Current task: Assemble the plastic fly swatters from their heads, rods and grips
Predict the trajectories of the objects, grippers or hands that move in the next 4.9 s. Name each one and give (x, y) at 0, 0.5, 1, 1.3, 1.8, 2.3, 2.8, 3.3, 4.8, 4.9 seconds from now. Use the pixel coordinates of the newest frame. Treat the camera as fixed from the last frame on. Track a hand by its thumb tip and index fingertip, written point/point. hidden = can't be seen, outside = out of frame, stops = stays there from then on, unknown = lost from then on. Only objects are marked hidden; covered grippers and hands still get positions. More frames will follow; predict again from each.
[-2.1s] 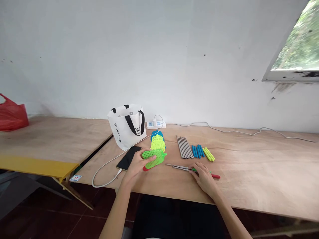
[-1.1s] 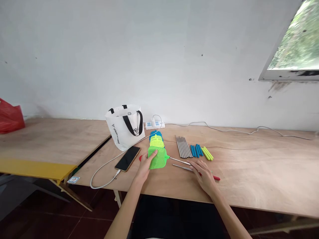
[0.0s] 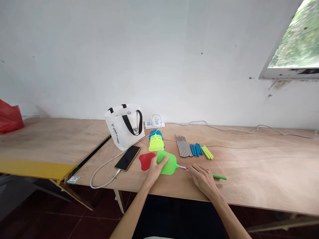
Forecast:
green fly swatter head: (167, 163) (170, 165) (156, 158) stops
red fly swatter head: (147, 161) (147, 161) (147, 161) (147, 161) (147, 161) (147, 161) (147, 161) (147, 160) (162, 161) (162, 161)
metal rod with green grip: (200, 173) (204, 173) (189, 163) stops
left hand: (169, 157)/(168, 159) (173, 160)/(170, 162) (159, 151)/(159, 152) (156, 155)/(153, 151) (166, 160)/(164, 166) (172, 166)/(170, 170) (167, 168)/(167, 170) (149, 168)/(145, 155) (162, 152)/(163, 153) (162, 152)/(163, 153)
right hand: (190, 170)/(186, 170) (192, 170)/(185, 169) (193, 165)/(189, 160) (196, 164)/(194, 166) (189, 169)/(188, 169) (189, 169)/(186, 169) (189, 169)/(187, 169) (189, 169)/(186, 169) (191, 168)/(186, 164) (191, 168)/(186, 164)

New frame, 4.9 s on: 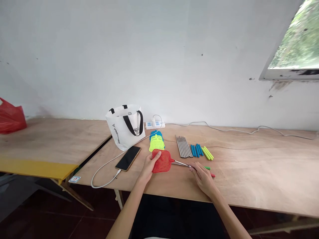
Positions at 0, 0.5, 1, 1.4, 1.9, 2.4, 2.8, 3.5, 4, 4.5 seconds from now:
red fly swatter head: (162, 161) (162, 162) (169, 165) (170, 167) (159, 166) (161, 166) (156, 165) (153, 165) stops
metal rod with red grip: (192, 167) (194, 169) (201, 175) (203, 176) (190, 172) (190, 168) (185, 167) stops
left hand: (162, 152)/(163, 153) (163, 154)/(162, 158) (169, 157)/(167, 162) (172, 159)/(168, 166) (159, 158)/(157, 156) (158, 160)/(162, 158) (156, 159)/(158, 154) (180, 173)/(176, 180) stops
right hand: (192, 169)/(186, 164) (190, 170)/(183, 166) (189, 171)/(185, 172) (188, 172)/(184, 173) (186, 170)/(185, 169) (193, 171)/(186, 167) (191, 169)/(186, 165) (186, 171)/(185, 174) stops

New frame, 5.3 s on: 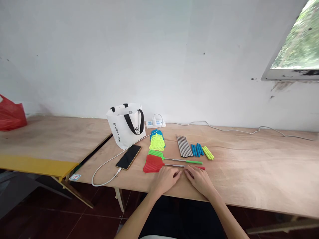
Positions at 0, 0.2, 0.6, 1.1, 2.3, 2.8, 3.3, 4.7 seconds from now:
red fly swatter head: (153, 163) (153, 163) (153, 163) (153, 163) (154, 159) (154, 162) (152, 151) (110, 145)
metal rod with red grip: (183, 167) (183, 167) (183, 167) (183, 167) (183, 167) (184, 168) (185, 164) (181, 159)
left hand: (179, 172)/(177, 179) (180, 173)/(177, 180) (180, 173)/(177, 181) (180, 173)/(177, 181) (180, 173)/(176, 181) (180, 172)/(177, 180) (170, 155)/(176, 160) (132, 144)/(142, 148)
right hand: (187, 170)/(184, 173) (186, 170)/(184, 173) (187, 171)/(183, 171) (187, 171)/(183, 171) (188, 168)/(188, 169) (188, 168)/(187, 169) (189, 167)/(187, 166) (209, 165)/(206, 165)

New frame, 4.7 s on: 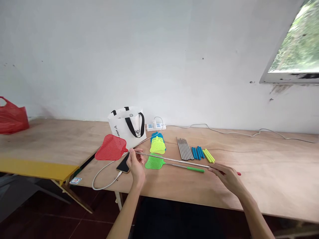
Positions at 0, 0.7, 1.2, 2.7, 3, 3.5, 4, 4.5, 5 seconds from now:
green fly swatter head: (155, 162) (155, 162) (155, 162) (156, 160) (160, 153) (150, 150) (115, 147) (136, 151) (156, 159)
red fly swatter head: (112, 148) (158, 159) (123, 147) (155, 175) stops
metal rod with green grip: (184, 167) (184, 167) (184, 167) (184, 167) (189, 160) (184, 167) (176, 159) (186, 164) (187, 172)
metal rod with red grip: (182, 162) (191, 175) (185, 159) (188, 176) stops
yellow fly swatter head: (158, 145) (158, 145) (158, 145) (158, 145) (160, 142) (170, 143) stops
left hand: (134, 147)/(143, 151) (178, 164)/(184, 171) (138, 146)/(145, 152) (188, 174)/(185, 185) (183, 168)/(185, 175) (170, 157)/(174, 160) (137, 148)/(141, 152) (157, 154)/(164, 158) (174, 162)/(181, 169)
right hand: (210, 168)/(207, 169) (185, 173)/(182, 173) (213, 163)/(209, 167) (196, 167)/(194, 169) (201, 162)/(199, 163) (192, 170)/(188, 166) (203, 166)/(200, 169) (203, 170)/(199, 172) (189, 173)/(186, 176)

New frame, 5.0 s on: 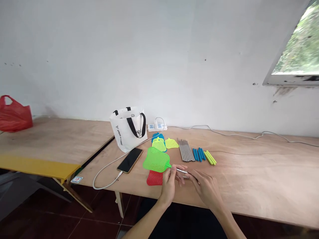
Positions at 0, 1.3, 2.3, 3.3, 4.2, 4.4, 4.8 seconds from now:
green fly swatter head: (157, 160) (154, 159) (155, 168) (158, 161) (160, 166) (160, 163) (160, 163)
left hand: (175, 163)/(182, 170) (174, 164)/(183, 172) (176, 166)/(185, 169) (180, 164)/(186, 168) (181, 179)/(182, 178) (177, 174)/(178, 174) (181, 183)/(181, 187)
right hand: (190, 175)/(187, 177) (187, 177)/(183, 176) (190, 175)/(185, 176) (192, 172)/(190, 172) (192, 170)/(190, 172) (193, 169)/(191, 170) (185, 178)/(186, 184)

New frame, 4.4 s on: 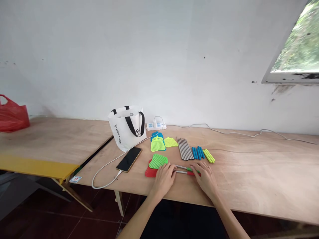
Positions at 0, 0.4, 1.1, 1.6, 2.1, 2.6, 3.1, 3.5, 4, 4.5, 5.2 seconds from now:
green fly swatter head: (159, 161) (159, 161) (159, 161) (159, 161) (159, 161) (160, 161) (160, 156) (163, 153) (161, 156) (221, 141) (229, 148)
red fly swatter head: (152, 171) (156, 171) (156, 171) (156, 171) (156, 171) (156, 171) (156, 171) (157, 161) (158, 161) (219, 141) (221, 147)
metal rod with green grip: (186, 168) (187, 168) (187, 168) (187, 168) (187, 168) (187, 168) (189, 165) (191, 164) (186, 172) (239, 163) (246, 171)
metal rod with red grip: (185, 173) (186, 173) (186, 173) (186, 173) (186, 173) (186, 173) (186, 173) (187, 171) (186, 175) (236, 165) (242, 173)
left hand: (176, 172)/(177, 172) (180, 181)/(179, 185) (149, 157)/(148, 163) (152, 158)/(150, 165) (153, 158)/(151, 166) (155, 157)/(151, 162) (159, 159)/(154, 152) (158, 158)/(156, 154) (158, 156)/(152, 147) (154, 157)/(153, 156) (156, 161)/(156, 162)
right hand: (192, 168)/(190, 168) (184, 176)/(184, 182) (209, 167)/(210, 173) (207, 167)/(209, 174) (207, 167)/(209, 174) (199, 174)/(196, 170) (198, 169)/(195, 168) (200, 169)/(196, 167) (189, 177)/(186, 172) (236, 166)/(237, 165) (223, 167)/(222, 161)

